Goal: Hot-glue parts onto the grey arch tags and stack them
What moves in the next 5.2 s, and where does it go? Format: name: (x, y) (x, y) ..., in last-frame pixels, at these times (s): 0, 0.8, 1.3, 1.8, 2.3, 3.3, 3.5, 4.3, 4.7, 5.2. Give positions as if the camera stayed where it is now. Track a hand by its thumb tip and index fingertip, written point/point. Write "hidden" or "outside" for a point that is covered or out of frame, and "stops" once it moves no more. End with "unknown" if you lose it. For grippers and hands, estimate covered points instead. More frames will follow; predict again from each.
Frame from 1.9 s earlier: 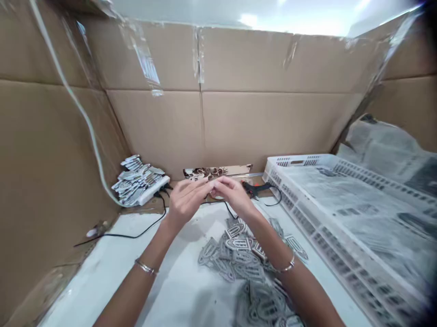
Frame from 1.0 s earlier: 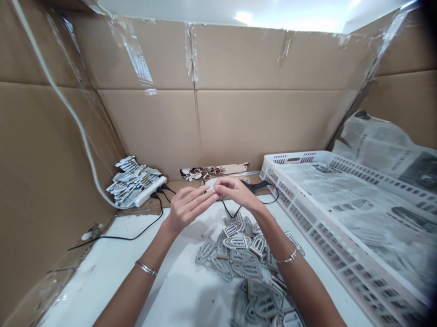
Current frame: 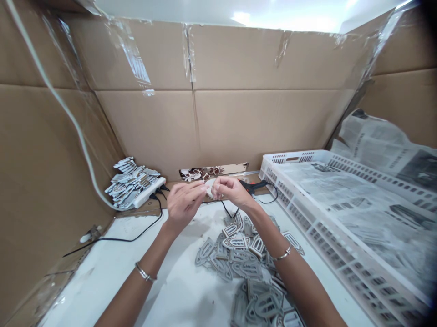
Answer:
left hand: (204, 194)/(208, 190) (201, 186)/(196, 178) (196, 182)/(194, 176) (193, 179)/(194, 174) (198, 184)/(197, 176) (200, 187)/(199, 176) (196, 185)/(197, 174) (185, 176)/(199, 172) (185, 178)/(198, 172) (188, 181)/(195, 172)
right hand: (213, 185)/(216, 192) (210, 184)/(210, 186) (211, 187)/(211, 190) (210, 184)/(208, 186) (211, 185)/(210, 187) (212, 181)/(213, 185) (212, 180)/(213, 184) (213, 178)/(211, 180) stops

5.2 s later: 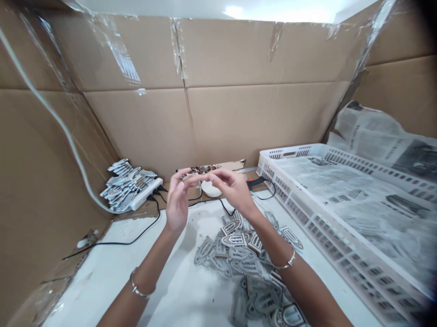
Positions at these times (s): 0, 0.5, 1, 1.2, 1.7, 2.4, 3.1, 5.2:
left hand: (182, 181)/(189, 172) (188, 185)/(192, 173) (192, 189)/(195, 175) (186, 186)/(193, 174) (192, 180)/(189, 171) (197, 184)/(200, 184) (192, 180)/(191, 180) unknown
right hand: (210, 176)/(206, 179) (212, 176)/(210, 182) (215, 174)/(214, 180) (213, 174)/(212, 178) (211, 172)/(208, 177) (207, 177)/(196, 185) (208, 177)/(198, 181) (206, 184)/(203, 181)

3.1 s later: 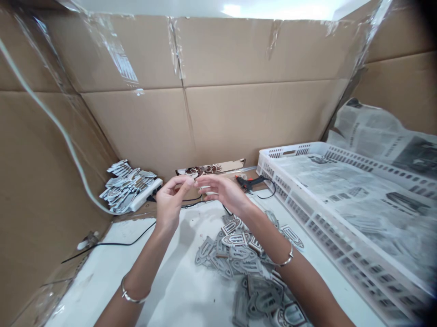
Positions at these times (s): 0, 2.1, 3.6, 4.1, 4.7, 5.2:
right hand: (208, 177)/(198, 181) (206, 184)/(203, 181) (209, 182)/(207, 178) stops

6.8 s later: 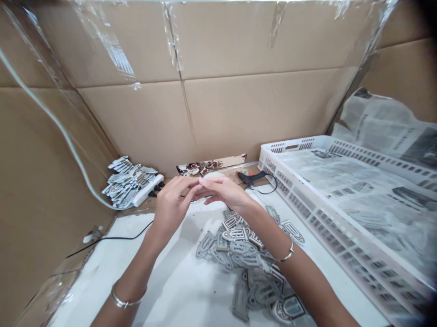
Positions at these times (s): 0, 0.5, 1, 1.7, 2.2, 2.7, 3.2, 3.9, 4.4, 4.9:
grey arch tag: hidden hidden hidden hidden hidden (207, 248) (204, 244) (171, 229) stops
grey arch tag: hidden hidden hidden hidden hidden hidden (225, 216) (197, 223) stops
left hand: (198, 185)/(203, 183) (119, 214)/(120, 215) (153, 227)/(154, 226) (125, 222)/(126, 223) unknown
right hand: (199, 180)/(193, 190) (228, 159)/(216, 165) (235, 167)/(229, 165) (239, 182)/(234, 184) (244, 177)/(242, 183) (235, 224)/(230, 220) (228, 227)/(224, 218) (188, 213)/(187, 213) unknown

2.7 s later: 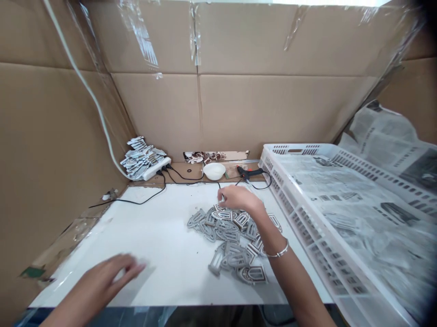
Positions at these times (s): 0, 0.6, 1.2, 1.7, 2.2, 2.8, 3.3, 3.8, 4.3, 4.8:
grey arch tag: (197, 219) (195, 218) (171, 202) (171, 202) (170, 201) (166, 198) (155, 196) stops
grey arch tag: hidden (218, 202) (192, 201) (192, 202) (192, 202) (179, 194) (161, 194) stops
grey arch tag: hidden hidden hidden hidden (196, 224) (196, 224) (196, 224) (191, 221) (178, 193) (178, 192)
left hand: (157, 255)/(150, 267) (190, 220)/(191, 215) (170, 194)/(171, 195) (168, 196)/(171, 198) (173, 201)/(171, 199) (169, 204)/(171, 200) (155, 204)/(158, 201) (174, 209)/(177, 206) (165, 201)/(170, 200) (179, 209)/(183, 204)
right hand: (223, 205)/(220, 202) (217, 207)/(216, 201) (185, 188)/(185, 189) unknown

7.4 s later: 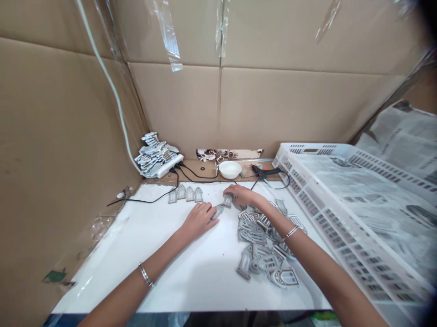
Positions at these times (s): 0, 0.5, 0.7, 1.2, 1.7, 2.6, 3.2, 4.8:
grey arch tag: (218, 211) (209, 191) stops
grey arch tag: (228, 200) (220, 201) (219, 195) (217, 190) stops
grey arch tag: hidden hidden hidden (239, 199) (230, 196) (223, 191) stops
grey arch tag: hidden hidden hidden hidden (240, 204) (233, 199) (232, 190) (231, 191)
left hand: (218, 218)/(214, 215) (212, 198)/(209, 198) (212, 200)/(213, 197) (226, 206)/(226, 203) (221, 202)/(223, 199) (225, 209)/(227, 202) (225, 208)/(228, 201) (239, 221)/(245, 217)
right hand: (234, 199)/(223, 197) (224, 199)/(218, 197) (220, 194)/(215, 193) (243, 200)/(237, 196) (233, 193)/(228, 196) (241, 199)/(232, 197) (231, 189)/(233, 188) (255, 205)/(245, 205)

